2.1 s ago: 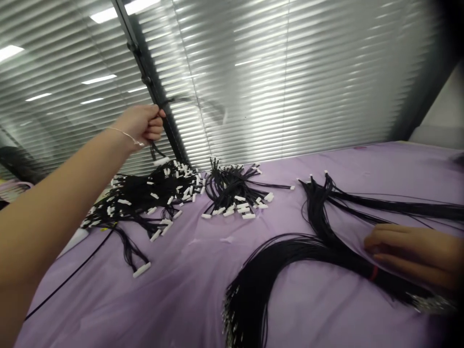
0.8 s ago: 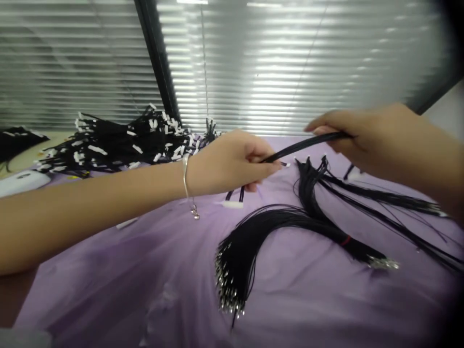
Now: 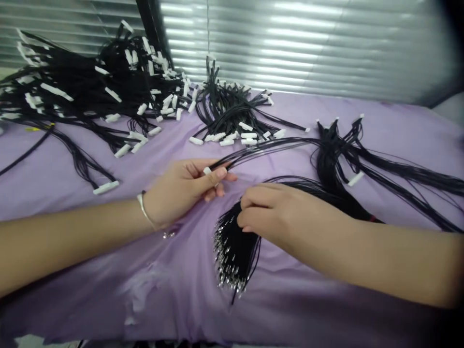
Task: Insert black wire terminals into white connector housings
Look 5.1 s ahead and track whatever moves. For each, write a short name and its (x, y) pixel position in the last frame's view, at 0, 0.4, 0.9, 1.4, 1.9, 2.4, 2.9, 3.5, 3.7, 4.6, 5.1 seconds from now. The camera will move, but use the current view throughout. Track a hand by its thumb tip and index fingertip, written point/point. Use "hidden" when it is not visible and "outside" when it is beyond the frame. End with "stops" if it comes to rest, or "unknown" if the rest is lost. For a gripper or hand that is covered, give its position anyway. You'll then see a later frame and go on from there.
black wire harness with white connectors: (286, 143) (281, 145) (285, 150) (300, 174) (294, 166) (305, 168) stops
left hand: (233, 166)/(238, 175) (225, 167)/(235, 162) (213, 152)/(212, 150) (229, 196)/(230, 194) (231, 203)/(226, 198) (233, 208)/(229, 203) (230, 207)/(228, 202) (230, 206)/(229, 204) (230, 206)/(229, 203) (233, 207)/(228, 202) (232, 211)/(227, 202)
right hand: (251, 223)/(246, 233) (245, 228)/(247, 233) (239, 221)/(233, 224) (245, 205)/(248, 215) (247, 200)/(255, 214) (251, 202)/(258, 216) (250, 204)/(255, 217) (249, 207)/(254, 221) (249, 206)/(254, 220) (252, 209)/(255, 222) (250, 206)/(257, 223)

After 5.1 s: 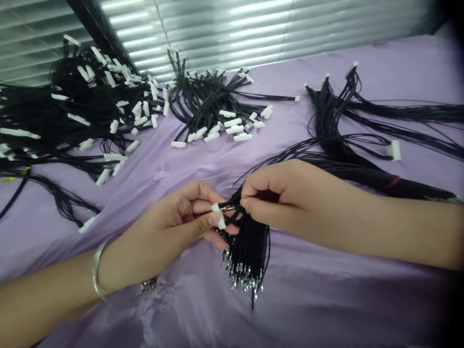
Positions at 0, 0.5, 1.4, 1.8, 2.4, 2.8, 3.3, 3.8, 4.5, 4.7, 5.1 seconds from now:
black wire harness with white connectors: (304, 144) (304, 145) (304, 140) (310, 130) (299, 130) (299, 130) (296, 137) (294, 140) (297, 142) (295, 140) (291, 140)
left hand: (230, 217)/(222, 209) (231, 217)/(225, 210) (225, 228)/(228, 215) (232, 221)/(236, 200) (222, 204)/(225, 187) (227, 214)/(229, 190) (210, 180)/(211, 177) (213, 182)/(214, 174) (215, 190)/(218, 184) stops
right hand: (250, 206)/(263, 223) (245, 208)/(255, 224) (232, 212)/(235, 226) (241, 208)/(241, 225) (229, 193)/(228, 208) (232, 200)/(228, 216) (252, 227)/(248, 227) (244, 234)/(231, 241) (239, 195)/(244, 204) (242, 192)/(248, 203) (243, 195)/(249, 205)

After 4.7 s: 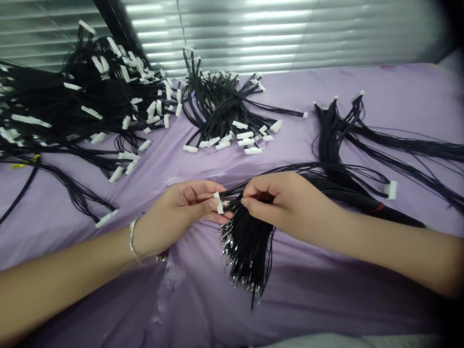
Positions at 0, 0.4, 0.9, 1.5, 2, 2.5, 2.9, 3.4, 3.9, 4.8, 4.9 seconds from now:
right hand: (251, 205)/(255, 216) (251, 206)/(255, 217) (246, 206)/(249, 216) (249, 209)/(253, 217) (248, 208)/(253, 217) (244, 208)/(250, 214) (243, 205)/(251, 213) (242, 208)/(252, 214) (241, 206)/(248, 214) (237, 208)/(239, 216) (238, 206)/(240, 213)

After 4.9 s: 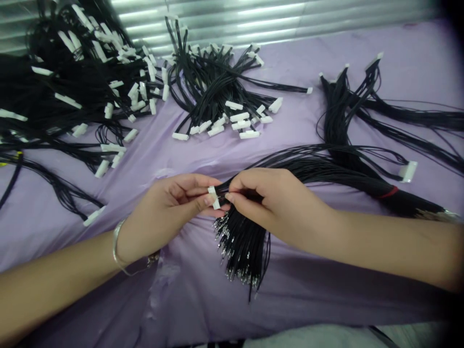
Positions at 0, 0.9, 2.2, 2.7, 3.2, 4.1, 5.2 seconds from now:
black wire harness with white connectors: (306, 149) (314, 148) (327, 141) (302, 150) (303, 151) (311, 146) (312, 147)
left hand: (221, 197)/(227, 185) (221, 199)/(225, 192) (219, 194)/(219, 188) (207, 177)/(205, 173) (215, 185)/(212, 176) (224, 195)/(223, 183) (228, 197)/(227, 185)
right hand: (233, 197)/(236, 205) (230, 196)/(233, 204) (234, 199)/(232, 206) (245, 230)/(234, 233) (239, 212)/(240, 214) (245, 199)/(242, 198) (239, 197)/(241, 206)

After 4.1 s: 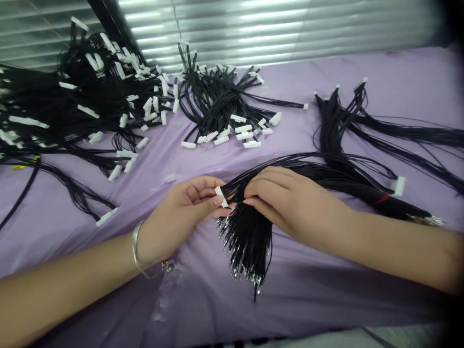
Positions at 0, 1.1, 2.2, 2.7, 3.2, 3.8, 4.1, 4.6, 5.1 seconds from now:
right hand: (249, 203)/(246, 203) (244, 202)/(245, 210) (246, 202)/(248, 211) (247, 205)/(248, 214) (240, 204)/(241, 213) (252, 200)/(248, 200) (260, 180)/(254, 184) (238, 201)/(239, 206) (238, 211)/(233, 199)

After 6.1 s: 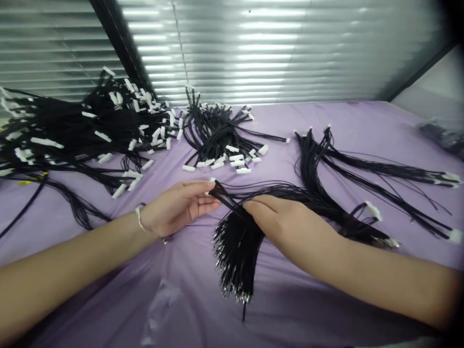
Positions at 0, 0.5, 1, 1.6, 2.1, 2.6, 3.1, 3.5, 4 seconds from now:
black wire harness with white connectors: (290, 193) (286, 214) (283, 179) (272, 184) (272, 199) (267, 191) (269, 184) (277, 181) (277, 185)
single black wire with metal terminal: hidden hidden hidden (243, 207) (272, 201) (267, 195) (266, 199) (257, 210) hidden
left hand: (215, 186)/(216, 186) (217, 188)/(214, 190) (221, 195)/(222, 190) (217, 186)/(219, 180) (223, 204)/(230, 202) (223, 205)/(228, 201) (225, 205)/(228, 202) (229, 212)/(236, 207) (230, 210)/(236, 205)

